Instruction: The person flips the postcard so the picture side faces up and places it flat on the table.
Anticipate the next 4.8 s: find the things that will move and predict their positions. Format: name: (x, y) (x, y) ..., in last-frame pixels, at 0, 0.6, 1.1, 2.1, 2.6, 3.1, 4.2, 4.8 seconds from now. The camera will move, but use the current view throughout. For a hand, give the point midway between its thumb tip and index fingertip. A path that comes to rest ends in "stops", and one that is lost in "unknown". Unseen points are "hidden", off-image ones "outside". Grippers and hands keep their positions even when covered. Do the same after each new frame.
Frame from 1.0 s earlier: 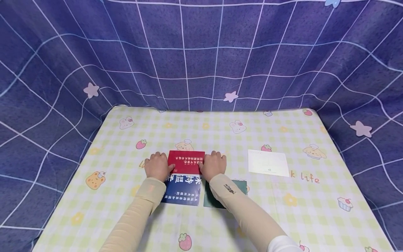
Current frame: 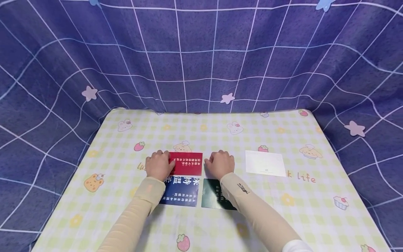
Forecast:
left hand: (167, 160) (180, 157) (190, 153) (206, 155) (215, 156) (220, 157) (238, 159) (242, 161)
right hand: (204, 163) (206, 158) (211, 156) (226, 156) (235, 156) (243, 156) (260, 158) (268, 162)

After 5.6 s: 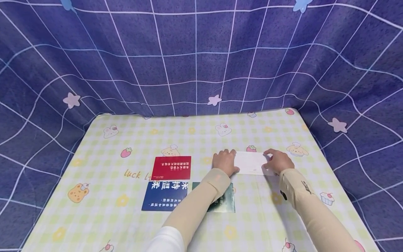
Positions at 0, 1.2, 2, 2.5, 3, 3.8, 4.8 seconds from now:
right hand: (260, 161) (261, 160) (262, 159) (263, 157) (266, 156) (267, 166) (264, 164)

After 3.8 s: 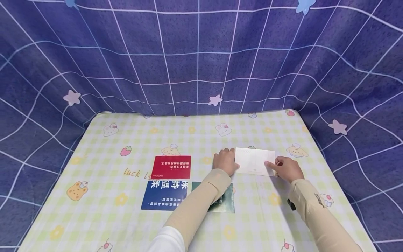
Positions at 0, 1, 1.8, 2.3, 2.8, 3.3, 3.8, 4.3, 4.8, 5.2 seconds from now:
red 'YOU CAN DO IT' postcard with white back: (255, 162) (252, 160) (245, 157) (239, 156) (233, 157) (227, 158) (226, 158) (227, 156) (228, 158) (227, 160)
left hand: (232, 160) (227, 160) (220, 157) (215, 157) (208, 159) (203, 159) (202, 161) (203, 160) stops
right hand: (267, 166) (264, 165) (258, 161) (253, 160) (246, 161) (241, 161) (239, 161) (243, 152) (241, 158) (240, 162)

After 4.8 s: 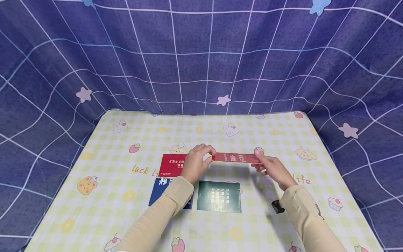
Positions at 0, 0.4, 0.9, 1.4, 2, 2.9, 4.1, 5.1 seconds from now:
red 'YOU CAN DO IT' postcard with white back: (236, 158) (236, 160) (236, 161) (230, 160) (226, 161) (223, 165) (222, 167) (221, 169)
left hand: (210, 157) (211, 157) (209, 158) (208, 157) (204, 160) (202, 162) stops
right hand: (250, 158) (248, 162) (250, 163) (243, 162) (239, 164) (235, 169) (234, 170) (232, 170)

